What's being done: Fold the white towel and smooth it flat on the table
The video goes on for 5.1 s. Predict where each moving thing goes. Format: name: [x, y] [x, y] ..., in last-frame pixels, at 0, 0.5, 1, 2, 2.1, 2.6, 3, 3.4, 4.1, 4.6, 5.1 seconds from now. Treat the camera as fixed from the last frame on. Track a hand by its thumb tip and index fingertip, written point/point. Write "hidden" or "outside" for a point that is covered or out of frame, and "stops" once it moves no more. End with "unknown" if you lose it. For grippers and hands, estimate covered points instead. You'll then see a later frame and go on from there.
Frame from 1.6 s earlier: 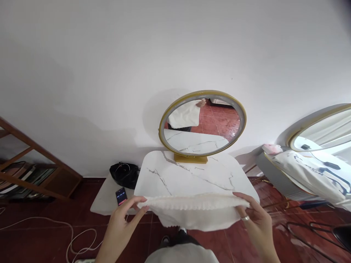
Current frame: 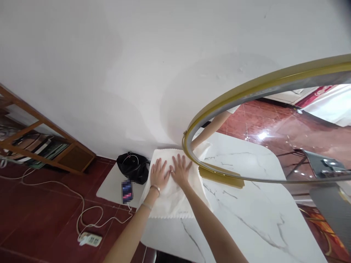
white towel: [172, 184] [174, 188] [169, 195] [173, 214] [173, 216] [246, 238] [271, 223] [260, 199] [283, 243] [264, 210] [254, 240]
left hand: [168, 172]/[166, 163] [171, 176]/[167, 164] [160, 195]/[154, 182] [164, 209]/[161, 194] [161, 213]/[157, 198] [227, 230]/[227, 213] [260, 210]/[262, 198] [250, 179]/[246, 171] [273, 232]/[276, 216] [257, 196]/[253, 184] [233, 201]/[224, 196]
right hand: [171, 167]/[173, 158] [174, 171]/[175, 162] [168, 182]/[167, 177] [172, 216]/[171, 202] [169, 221]/[168, 206] [240, 242]/[237, 225] [274, 210]/[274, 200] [259, 180]/[260, 172] [289, 245]/[289, 229] [265, 198]/[264, 188] [258, 241]/[256, 223]

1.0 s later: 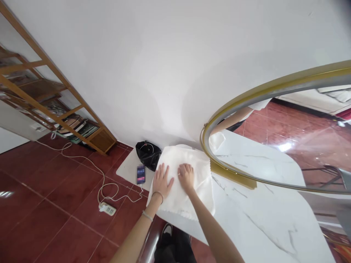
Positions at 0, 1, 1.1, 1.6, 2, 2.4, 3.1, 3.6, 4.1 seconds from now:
white towel: [181, 180] [184, 196] [183, 198] [252, 233] [283, 228] [274, 203] [294, 248] [276, 214] [261, 238]
left hand: [173, 179]/[169, 167] [176, 191]/[174, 178] [173, 194]/[171, 181] [233, 222]/[236, 207] [271, 213]/[276, 202] [265, 182]/[261, 174] [284, 236]/[289, 222] [270, 199]/[267, 187] [243, 198]/[235, 192]
right hand: [181, 169]/[180, 165] [183, 199]/[183, 186] [180, 202]/[180, 189] [245, 235]/[245, 220] [289, 216]/[290, 207] [276, 185]/[277, 177] [300, 252]/[303, 238] [280, 203]/[280, 193] [265, 239]/[265, 223]

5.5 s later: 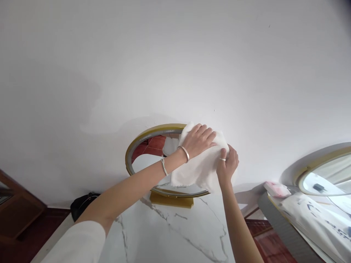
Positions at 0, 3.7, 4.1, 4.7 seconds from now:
white towel: [202, 159] [185, 190] [185, 183] [210, 192]
left hand: [216, 143]/[213, 133] [177, 188]/[173, 178] [185, 189]/[182, 182] [211, 190]/[215, 186]

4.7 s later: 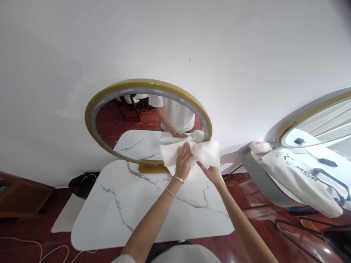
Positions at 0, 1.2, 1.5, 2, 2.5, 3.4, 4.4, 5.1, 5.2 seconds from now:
white towel: [191, 158] [195, 197] [193, 201] [191, 204] [197, 202] [230, 194] [201, 207] [198, 201] [197, 195]
left hand: [191, 156]/[196, 152] [203, 199]/[199, 206] [205, 214]/[204, 219] [205, 220]/[203, 213] [203, 210]/[208, 207] [176, 201]/[175, 198] [176, 178]/[180, 175] [189, 180]/[185, 170] [190, 174]/[184, 165]
right hand: [198, 161]/[199, 156] [217, 217]/[211, 208] [213, 212]/[214, 224] [212, 206]/[211, 207] [218, 203]/[218, 203] [298, 192]/[303, 193] [219, 173]/[223, 173] [194, 184]/[195, 174] [192, 179]/[194, 169]

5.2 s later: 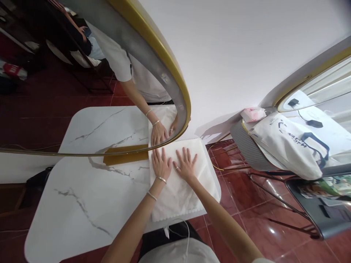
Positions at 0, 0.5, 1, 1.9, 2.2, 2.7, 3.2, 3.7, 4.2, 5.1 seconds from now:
white towel: [180, 180] [180, 169] [184, 170] [182, 186] [177, 187] [136, 194] [152, 191] [132, 194] [98, 208] [90, 186]
left hand: [170, 157]/[164, 148] [176, 158]/[172, 148] [180, 160]/[175, 148] [171, 175]/[170, 165] [164, 164]/[158, 153] [124, 169]/[117, 158] [155, 190]/[146, 179] [137, 196]/[128, 182] [94, 214]/[86, 200] [80, 175]/[79, 165]
right hand: [174, 162]/[176, 151] [181, 147]/[183, 138] [187, 158]/[188, 147] [191, 188]/[197, 174] [186, 189]/[190, 176] [141, 195]/[147, 177] [157, 169]/[159, 156] [141, 174]/[139, 162] [113, 185]/[108, 173] [89, 166]/[95, 155]

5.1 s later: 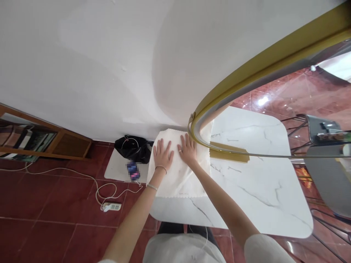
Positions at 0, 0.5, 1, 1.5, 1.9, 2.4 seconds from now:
white towel: [178, 164] [177, 184] [173, 187] [191, 210] [286, 242] hidden
left hand: [172, 152]/[170, 142] [168, 170]/[165, 159] [156, 175]/[144, 169] [175, 199]/[168, 190] outside unknown
right hand: [178, 146]/[181, 137] [179, 178]/[179, 165] [164, 184]/[163, 167] [179, 215]/[180, 196] [250, 214]/[280, 207] unknown

